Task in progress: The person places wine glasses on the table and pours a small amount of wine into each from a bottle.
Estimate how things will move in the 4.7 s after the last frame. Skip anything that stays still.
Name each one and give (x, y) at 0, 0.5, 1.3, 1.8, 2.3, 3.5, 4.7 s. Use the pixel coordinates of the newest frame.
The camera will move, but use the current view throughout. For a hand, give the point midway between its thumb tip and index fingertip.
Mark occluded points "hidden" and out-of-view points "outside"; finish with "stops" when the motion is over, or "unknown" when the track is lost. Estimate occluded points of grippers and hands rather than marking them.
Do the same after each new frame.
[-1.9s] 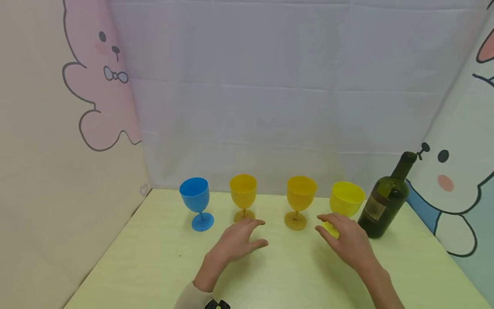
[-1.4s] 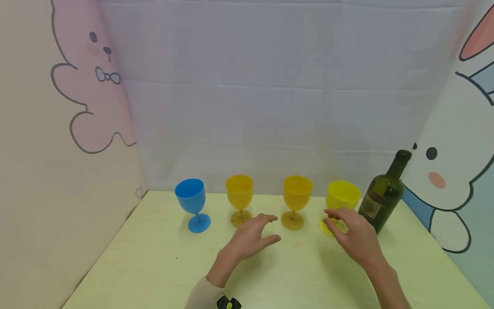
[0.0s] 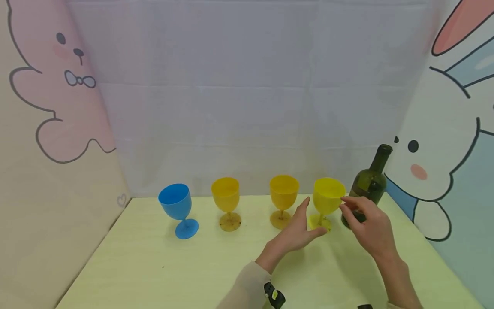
left hand: (316, 212) (317, 207) (324, 197) (328, 197) (330, 195) (331, 195) (334, 193)
right hand: (342, 205) (351, 204) (362, 199) (368, 197) (378, 192) (384, 182) (367, 183)

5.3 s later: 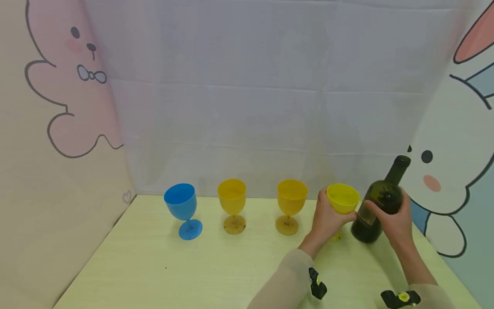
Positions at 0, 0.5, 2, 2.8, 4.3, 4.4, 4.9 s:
dark green wine bottle: (381, 201) (390, 202) (412, 218) (423, 221) (428, 217) stops
right hand: (381, 193) (387, 193) (392, 209) (398, 213) (405, 212) stops

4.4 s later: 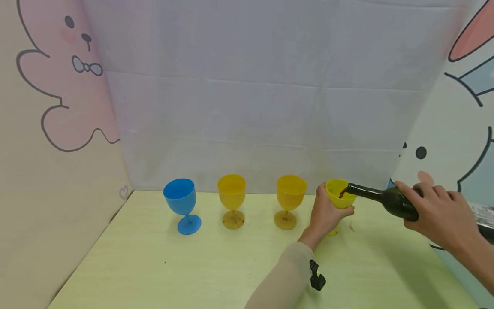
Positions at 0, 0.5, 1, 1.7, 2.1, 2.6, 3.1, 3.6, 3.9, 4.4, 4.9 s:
dark green wine bottle: (424, 211) (422, 211) (423, 211) (423, 210) (423, 211) (424, 213) (422, 218) (421, 224) (418, 227) (410, 231) (405, 232)
right hand: (401, 206) (399, 205) (399, 205) (401, 207) (401, 207) (401, 208) (399, 211) (399, 216) (395, 216) (391, 219) (389, 218)

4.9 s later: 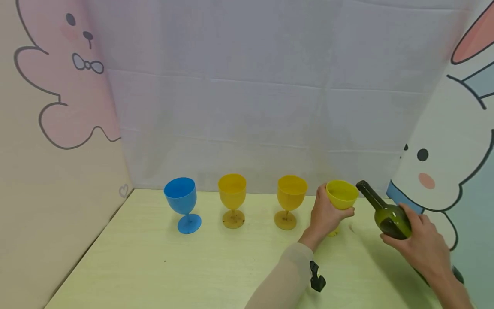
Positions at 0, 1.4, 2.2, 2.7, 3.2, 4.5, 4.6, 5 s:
dark green wine bottle: (406, 234) (391, 225) (394, 222) (394, 223) (392, 224) (388, 224) stops
left hand: (341, 196) (340, 196) (342, 183) (344, 182) (327, 188) (287, 186) stops
right hand: (389, 220) (385, 209) (388, 207) (388, 208) (385, 209) (381, 209) stops

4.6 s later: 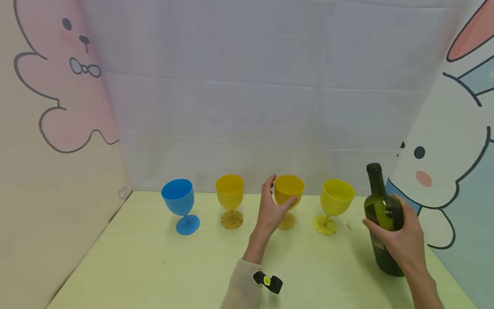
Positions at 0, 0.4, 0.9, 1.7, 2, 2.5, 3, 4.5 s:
dark green wine bottle: (386, 222) (385, 223) (384, 222) (382, 222) (382, 222) (382, 223) (377, 219) (359, 220)
right hand: (379, 207) (378, 207) (377, 208) (375, 208) (374, 208) (373, 208) (366, 205) (340, 209)

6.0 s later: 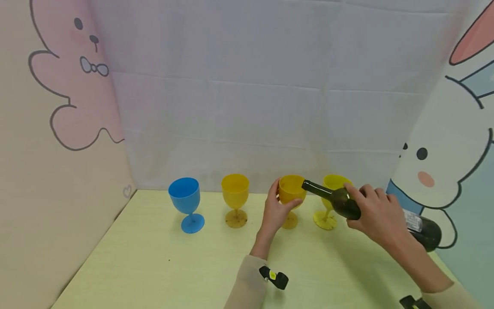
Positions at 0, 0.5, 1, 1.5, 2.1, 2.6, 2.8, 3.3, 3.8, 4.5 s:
dark green wine bottle: (368, 214) (369, 211) (368, 208) (368, 207) (369, 203) stops

